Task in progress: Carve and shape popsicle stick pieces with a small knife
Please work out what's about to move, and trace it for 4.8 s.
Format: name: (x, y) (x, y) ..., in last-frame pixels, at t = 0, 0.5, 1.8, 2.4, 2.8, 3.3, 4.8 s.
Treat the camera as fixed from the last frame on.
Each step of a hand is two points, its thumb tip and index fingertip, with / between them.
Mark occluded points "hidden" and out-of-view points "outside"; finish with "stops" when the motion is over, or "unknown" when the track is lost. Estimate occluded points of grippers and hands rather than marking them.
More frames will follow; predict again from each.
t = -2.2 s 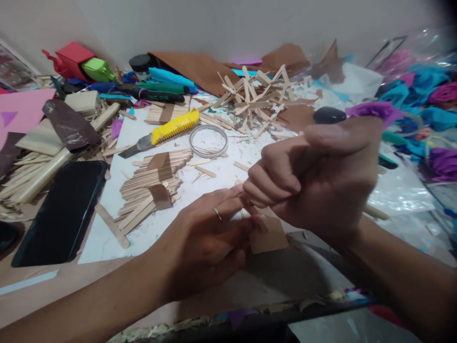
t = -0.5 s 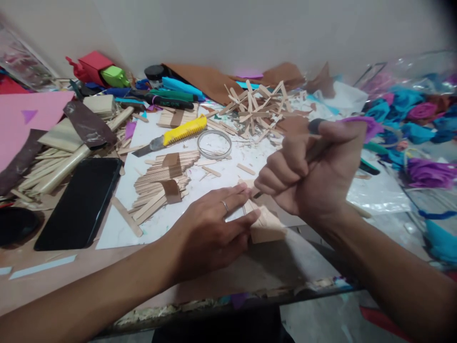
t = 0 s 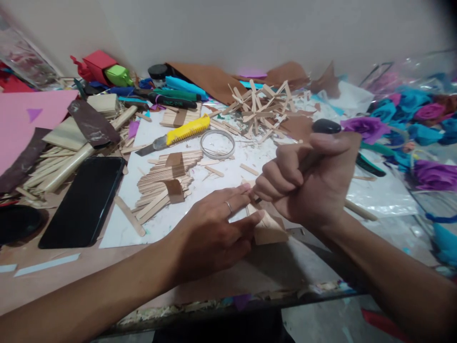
wooden-handled carving knife: (307, 162) (323, 195) (312, 169) (311, 171) (312, 161) (316, 160) hidden

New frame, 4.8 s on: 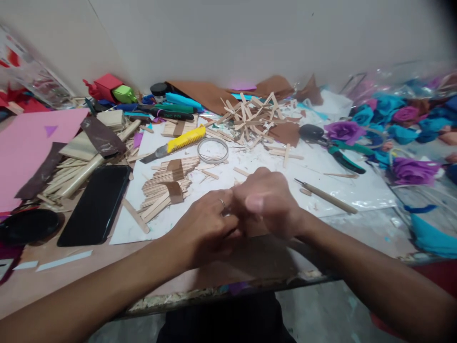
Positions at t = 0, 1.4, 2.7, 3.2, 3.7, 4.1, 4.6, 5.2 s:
wooden-handled carving knife: hidden (293, 156) (281, 172) (279, 168) (280, 165) (278, 169) stops
carved popsicle stick: hidden (247, 198) (245, 205) (245, 209) (246, 205) stops
right hand: (245, 190)/(269, 214) (297, 120)/(298, 172) (288, 137)/(288, 186) (291, 121)/(286, 184) (294, 117)/(287, 181) (288, 121)/(286, 185) (282, 125)/(286, 185) (273, 135)/(285, 187)

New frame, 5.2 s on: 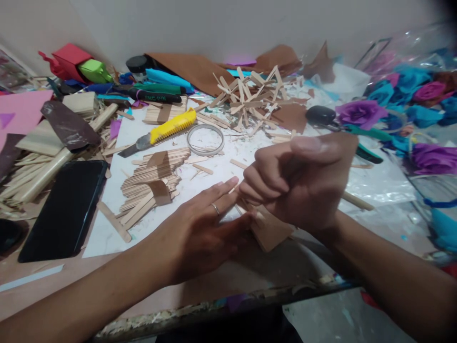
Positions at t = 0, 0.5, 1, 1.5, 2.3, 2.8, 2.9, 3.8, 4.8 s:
wooden-handled carving knife: (291, 169) (289, 144) (279, 144) (291, 146) (292, 134) (306, 187) (280, 198) (338, 160) (281, 169)
carved popsicle stick: (243, 206) (243, 205) (243, 208) (243, 207) (242, 195) (238, 194) (234, 195) (244, 193) (240, 195)
left hand: (239, 236)/(254, 217) (239, 237)/(255, 218) (238, 240)/(252, 223) (244, 247)/(248, 225) (250, 236)/(247, 220) (225, 214)/(234, 214) (226, 214)/(235, 213) (222, 212)/(234, 214) (222, 213)/(231, 215)
right hand: (292, 112)/(300, 193) (290, 100)/(293, 158) (275, 107)/(285, 155) (292, 107)/(293, 163) (313, 61)/(295, 156) (257, 193)/(254, 197) (252, 198)/(243, 194) (291, 147)/(296, 182) (247, 164)/(252, 190)

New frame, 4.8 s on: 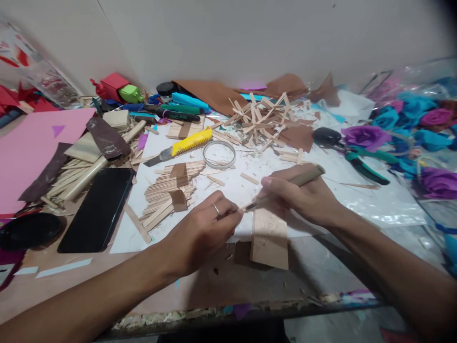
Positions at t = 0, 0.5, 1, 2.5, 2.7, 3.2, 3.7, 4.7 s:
wooden-handled carving knife: (289, 185) (311, 164) (240, 166) stops
slim wooden-handled chisel: (357, 216) (357, 216) (357, 216) (256, 203) (257, 204) (258, 205) stops
left hand: (233, 221)/(241, 224) (232, 212)/(244, 209) (231, 211)/(234, 213) (237, 206)/(236, 216) (239, 209)/(239, 218) (241, 212)/(241, 221) (240, 212)/(240, 222) (239, 215)/(239, 224)
right hand: (259, 179)/(262, 203) (278, 157)/(274, 159) (295, 156)/(291, 160) (276, 203)/(266, 211) (278, 206)/(267, 211) (272, 206)/(268, 213) (270, 216)/(271, 219) (268, 215)/(270, 220)

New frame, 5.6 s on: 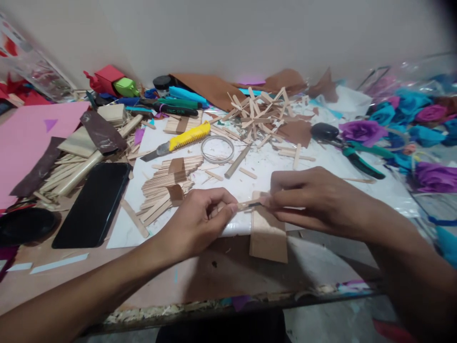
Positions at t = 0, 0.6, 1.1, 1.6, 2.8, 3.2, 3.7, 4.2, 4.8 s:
slim wooden-handled chisel: (264, 203) (259, 204) (256, 205) (267, 194) (277, 180) (261, 198) (245, 202) (271, 195) (274, 194)
carved popsicle stick: (247, 204) (248, 207) (247, 208) (250, 202) (248, 199) (240, 202) (236, 204) (241, 200) (240, 198)
left hand: (240, 205)/(235, 219) (239, 211)/(237, 220) (239, 209)/(236, 221) (241, 204)/(236, 216) (239, 203)/(236, 215) (241, 203)/(239, 215) (239, 205)/(238, 219) (243, 201)/(240, 209) (242, 198)/(234, 207)
right hand: (275, 212)/(277, 217) (270, 213)/(270, 215) (268, 212)/(272, 217) (275, 201)/(274, 204) (263, 186)/(276, 200) (249, 210)/(250, 207) (245, 209)/(249, 206) (253, 202)/(254, 199) (245, 204)/(248, 210)

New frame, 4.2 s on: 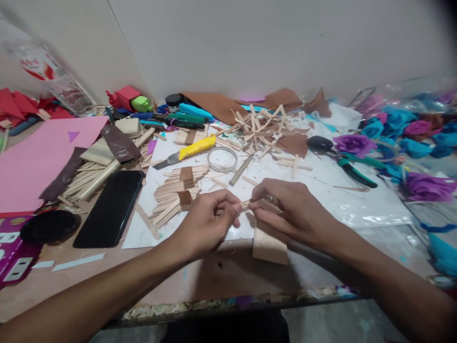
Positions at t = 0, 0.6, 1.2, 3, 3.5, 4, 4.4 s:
slim wooden-handled chisel: (271, 200) (274, 200) (276, 206) (291, 186) (268, 184) (286, 173) (286, 173)
carved popsicle stick: (245, 205) (244, 203) (247, 187) (239, 185) (232, 192) (234, 190) (228, 188)
plain popsicle stick piece: hidden hidden hidden hidden hidden (299, 162) (257, 168)
left hand: (247, 205)/(244, 213) (246, 203)/(238, 211) (248, 205)/(236, 208) (245, 201)/(236, 197) (236, 193)/(226, 195) (232, 188)/(228, 192) (229, 187)/(226, 192)
right hand: (255, 206)/(257, 204) (249, 208)/(252, 213) (250, 204)/(249, 202) (267, 185)/(269, 182) (255, 182)/(254, 184) (298, 161)/(293, 161) (273, 168)/(272, 176)

